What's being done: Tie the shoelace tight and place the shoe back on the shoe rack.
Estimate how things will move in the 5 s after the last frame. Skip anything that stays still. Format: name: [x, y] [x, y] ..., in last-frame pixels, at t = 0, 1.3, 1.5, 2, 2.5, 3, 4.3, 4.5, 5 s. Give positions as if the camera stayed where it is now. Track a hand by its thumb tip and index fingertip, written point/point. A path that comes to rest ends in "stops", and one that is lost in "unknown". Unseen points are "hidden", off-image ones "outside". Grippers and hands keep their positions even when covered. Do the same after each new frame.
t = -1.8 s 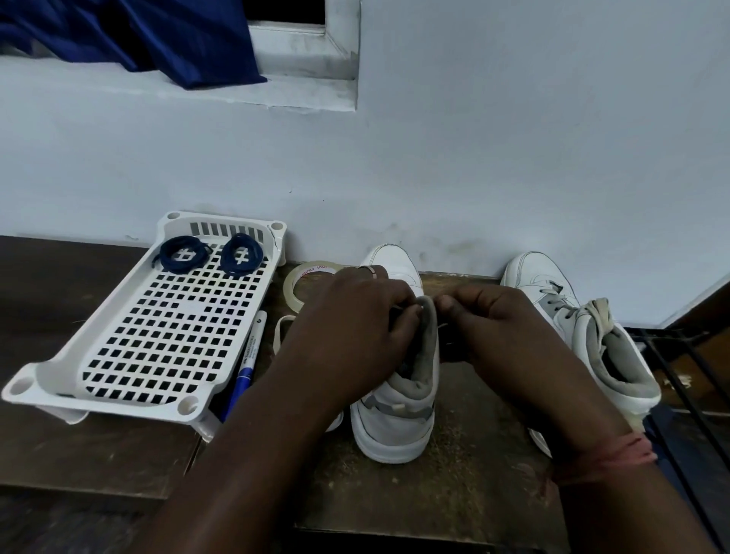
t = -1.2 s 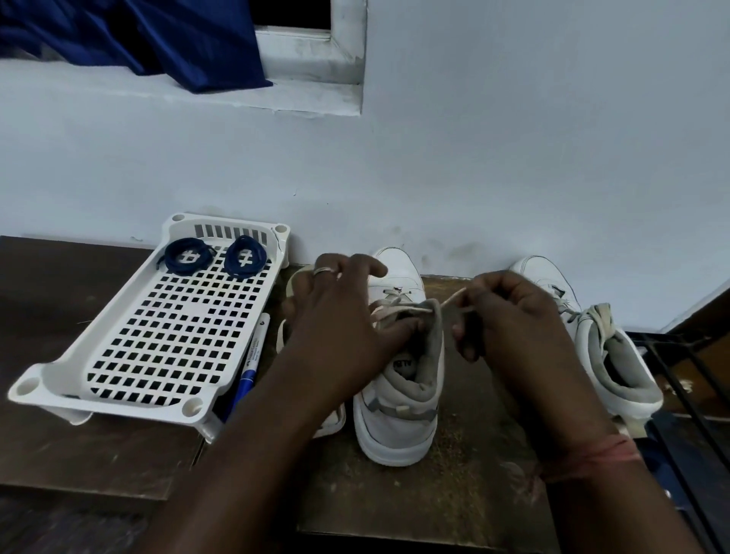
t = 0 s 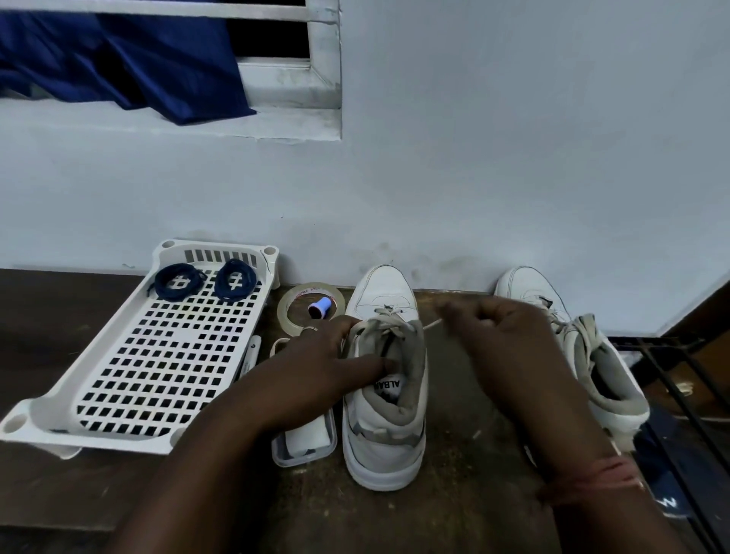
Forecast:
off-white shoelace: [399, 323] [395, 325] [394, 324] [389, 319] [389, 327] [397, 338] hidden outside [402, 286]
left hand: [394, 360]/[388, 340] [391, 314]/[375, 325] [393, 308]/[376, 319] [346, 308]/[343, 321] [348, 310]/[330, 348] [345, 217]/[371, 258] unknown
right hand: [444, 295]/[451, 337] [433, 308]/[430, 350] [431, 300]/[422, 348] [444, 304]/[453, 349] [446, 310]/[460, 359] [486, 259]/[476, 298] unknown

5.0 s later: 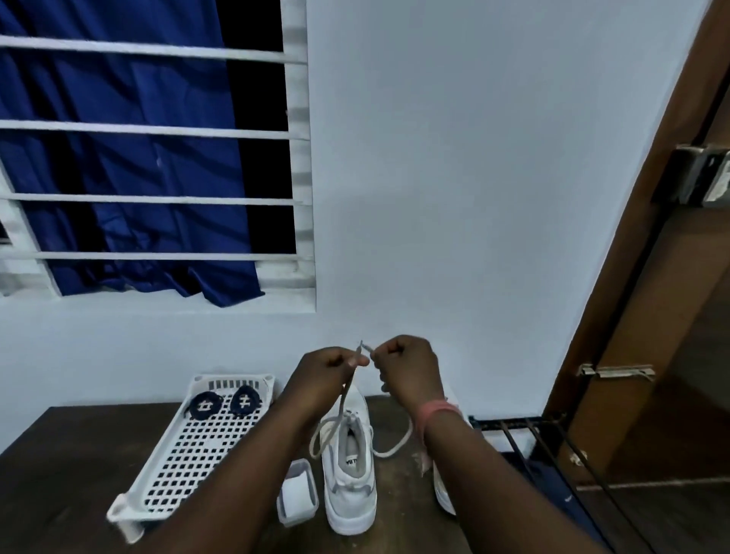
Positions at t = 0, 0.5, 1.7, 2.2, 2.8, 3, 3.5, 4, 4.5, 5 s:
off-white shoelace: [348, 400] [354, 401] [357, 412] [355, 414] [344, 420] [347, 419] [354, 417] [352, 402] [349, 419] [351, 419]
left hand: [355, 357]/[369, 361] [350, 398]/[357, 393] [347, 403]/[353, 398] [343, 403]/[352, 402] [295, 402]/[300, 402] [314, 412]/[323, 402] [327, 417]/[328, 425] [295, 397]/[304, 396] [283, 400]/[291, 396] [340, 415]/[341, 426]
right hand: [381, 356]/[373, 362] [358, 394]/[354, 389] [346, 423]/[357, 390] [350, 415]/[352, 414] [396, 399]/[393, 396] [384, 442]/[387, 445] [382, 411]/[381, 429] [426, 380]/[420, 392] [402, 377]/[409, 398] [368, 419]/[371, 439]

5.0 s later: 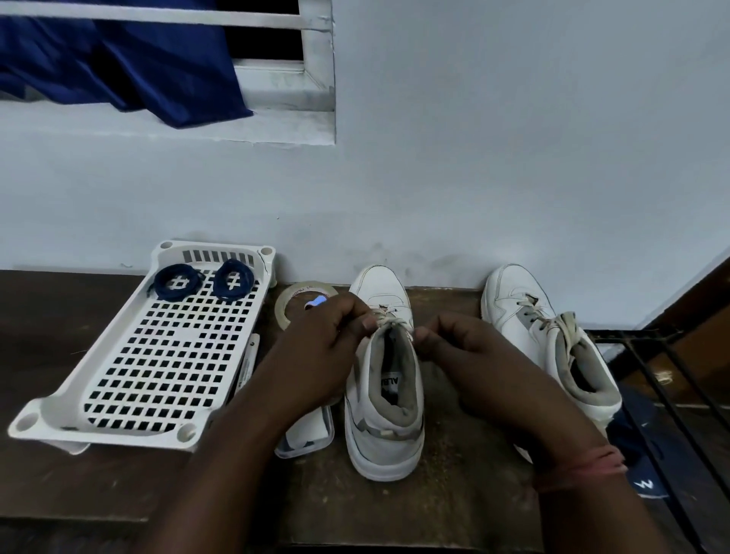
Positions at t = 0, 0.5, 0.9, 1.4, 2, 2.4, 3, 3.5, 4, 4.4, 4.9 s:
off-white shoelace: [388, 321] [384, 321] [389, 314] [390, 305] [388, 294] [382, 302] [379, 303] [383, 305] stops
left hand: [370, 313]/[371, 330] [339, 283]/[332, 325] [354, 249]/[373, 252] [366, 275]/[391, 280] [389, 314]/[376, 293] [378, 301]/[392, 285] [372, 295]/[381, 281] [373, 289]/[382, 290] [366, 288]/[379, 303] [368, 282]/[380, 305] [371, 280]/[380, 290]
right hand: [417, 324]/[421, 355] [456, 289]/[457, 317] [432, 269]/[419, 252] [421, 278]/[411, 251] [401, 298]/[403, 292] [396, 311]/[385, 293] [394, 291]/[383, 301] [381, 311]/[388, 308] [403, 286]/[407, 291] [384, 315]/[391, 256] [405, 309]/[393, 287]

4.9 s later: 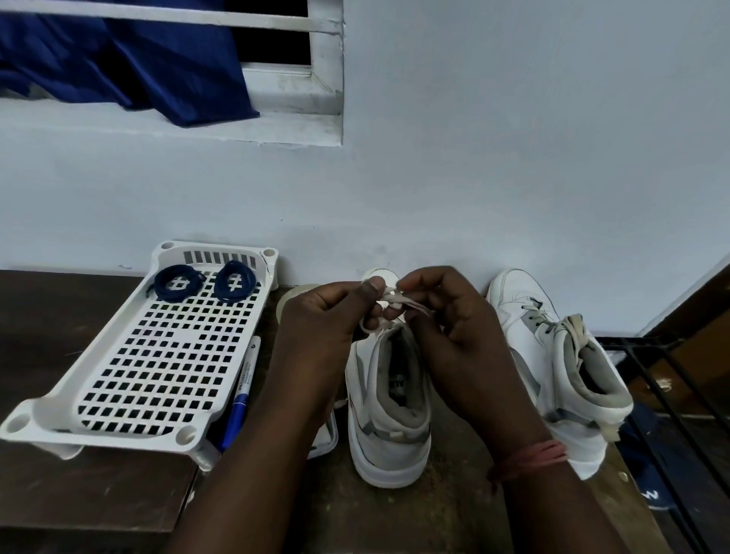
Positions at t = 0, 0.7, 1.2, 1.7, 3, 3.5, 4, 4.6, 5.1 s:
white sneaker: [388, 380] [388, 380] [388, 380] [388, 380] [388, 380] [388, 380] [393, 383] [391, 389] [391, 396]
off-white shoelace: [394, 300] [388, 311] [398, 297] [395, 299] [395, 321] [393, 321] [399, 324] [404, 324] [396, 343]
left hand: [379, 279]/[388, 290] [381, 287]/[394, 307] [396, 294]/[411, 285] [381, 286]/[401, 301] [309, 298]/[297, 301] [360, 297]/[384, 265] [391, 324]/[412, 324] [377, 325]/[384, 337] [384, 351]/[400, 346]
right hand: [413, 309]/[402, 285] [396, 309]/[386, 296] [416, 288]/[415, 288] [410, 298]/[405, 295] [496, 296]/[510, 301] [410, 322]/[397, 336] [417, 337]/[434, 370] [443, 316]/[429, 317] [415, 367]/[392, 357]

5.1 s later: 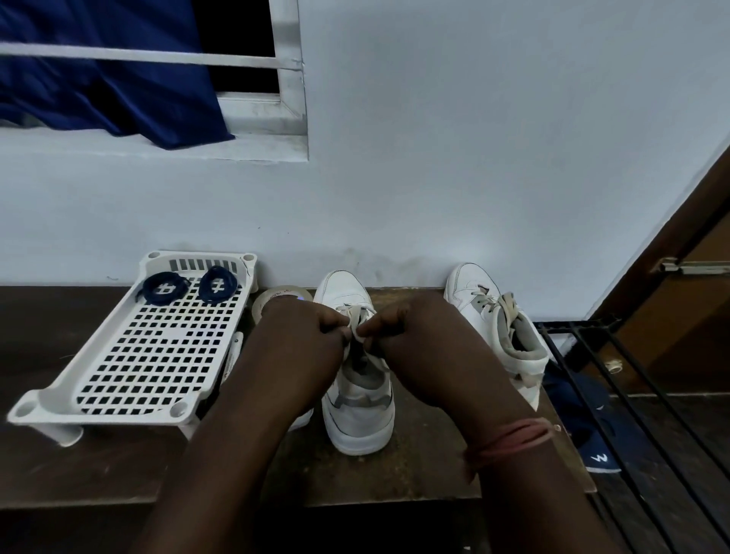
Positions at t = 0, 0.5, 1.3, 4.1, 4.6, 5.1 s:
white sneaker: [356, 368] [351, 365] [367, 364] [708, 503] [693, 504] [693, 504]
white sneaker: [501, 335] [501, 335] [501, 335] outside outside outside
off-white shoelace: [356, 320] [354, 319] hidden [699, 485] [719, 491] [719, 491]
small clear plastic box: [301, 419] [301, 419] [301, 419] [301, 419] [301, 419] [276, 382]
left hand: [346, 327]/[360, 324] [347, 332]/[369, 325] [354, 342]/[354, 344] [668, 468]/[673, 452] [405, 375]/[423, 363] [267, 403]/[256, 393]
right hand: [371, 338]/[353, 331] [358, 325]/[358, 331] [408, 307]/[432, 325] outside [442, 403]/[440, 423] [298, 399]/[304, 419]

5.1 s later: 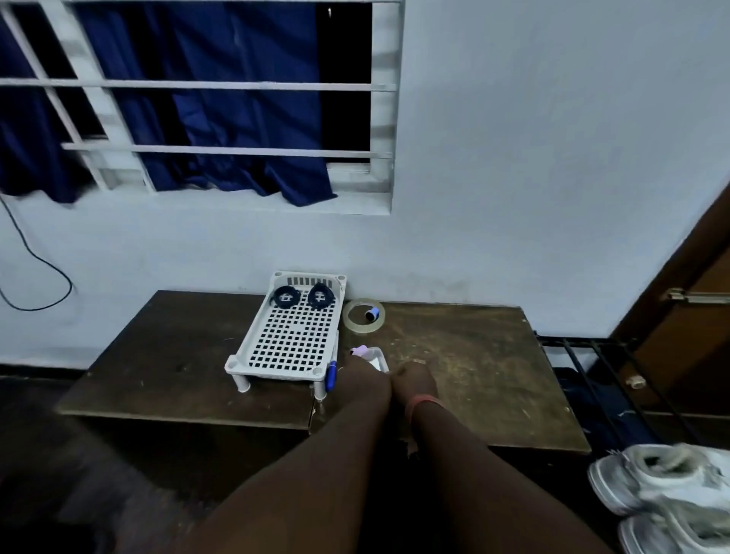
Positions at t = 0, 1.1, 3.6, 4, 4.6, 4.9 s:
small clear plastic box: [372, 361] [289, 314] stops
roll of clear tape: [364, 315] [364, 315] [279, 337] [272, 351] stops
blue thread spool: [372, 314] [372, 314] [372, 314] [372, 314] [373, 299] [373, 291]
lilac thread spool: [359, 351] [359, 351] [359, 351] [376, 342] [401, 328] [394, 308]
left hand: [370, 372]/[359, 368] [259, 319]/[262, 323] [256, 340]/[244, 337] [313, 308]/[320, 304] [376, 306]/[375, 308] [377, 293]/[370, 293]
right hand: [385, 373]/[388, 387] [311, 308]/[306, 303] [296, 340]/[307, 336] unknown

